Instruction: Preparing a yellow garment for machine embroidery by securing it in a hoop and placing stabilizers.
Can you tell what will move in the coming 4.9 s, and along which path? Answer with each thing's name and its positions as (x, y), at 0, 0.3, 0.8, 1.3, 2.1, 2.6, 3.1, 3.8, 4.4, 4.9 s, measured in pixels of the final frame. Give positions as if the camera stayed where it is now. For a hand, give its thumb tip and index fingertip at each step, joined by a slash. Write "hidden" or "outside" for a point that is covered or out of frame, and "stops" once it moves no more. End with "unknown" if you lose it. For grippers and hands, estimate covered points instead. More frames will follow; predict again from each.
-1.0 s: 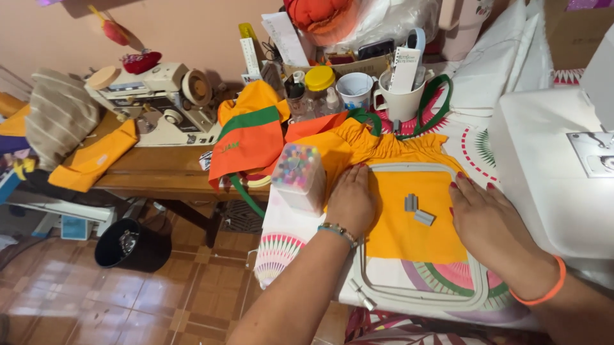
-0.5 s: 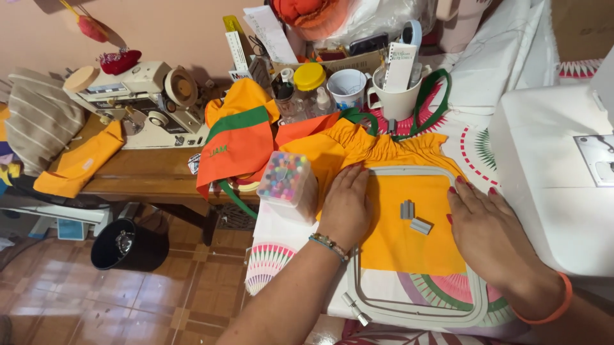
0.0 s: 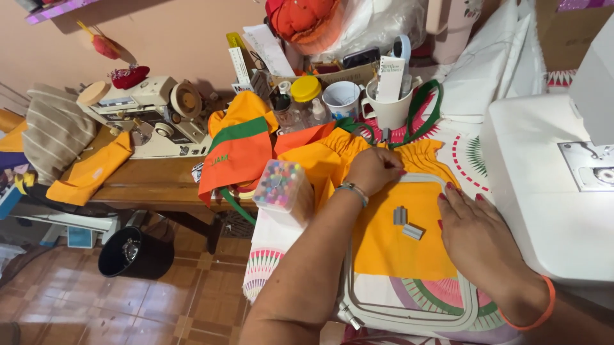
grey plastic embroidery hoop: (409, 249) (408, 247) (409, 246) (410, 247) (407, 240) (406, 239) (405, 238) (406, 243) (405, 239) (406, 234)
left hand: (402, 168)/(403, 169) (403, 165)/(401, 171) (408, 163)/(405, 169) (398, 169)/(402, 165) (393, 197)/(379, 167) (370, 233)/(364, 194) (367, 235)/(360, 194) (366, 230)/(354, 191) (361, 188)/(357, 174) (351, 185)/(360, 169)
right hand: (448, 223)/(443, 195) (445, 223)/(441, 195) (447, 221)/(440, 192) (450, 224)/(440, 193) (451, 223)/(442, 194) (451, 221)/(441, 193) (452, 220)/(440, 192) (453, 218)/(442, 189) (449, 217)/(438, 189) (422, 162)/(438, 152)

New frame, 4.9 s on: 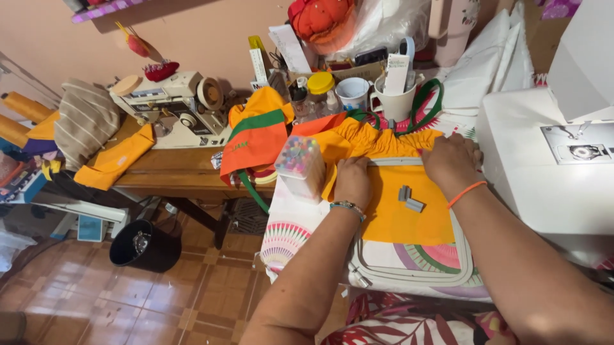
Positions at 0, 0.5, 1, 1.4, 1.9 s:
right hand: (424, 153)/(438, 146) (426, 148)/(431, 151) (425, 151)/(432, 148) (438, 155)/(440, 150) (443, 150)/(441, 147)

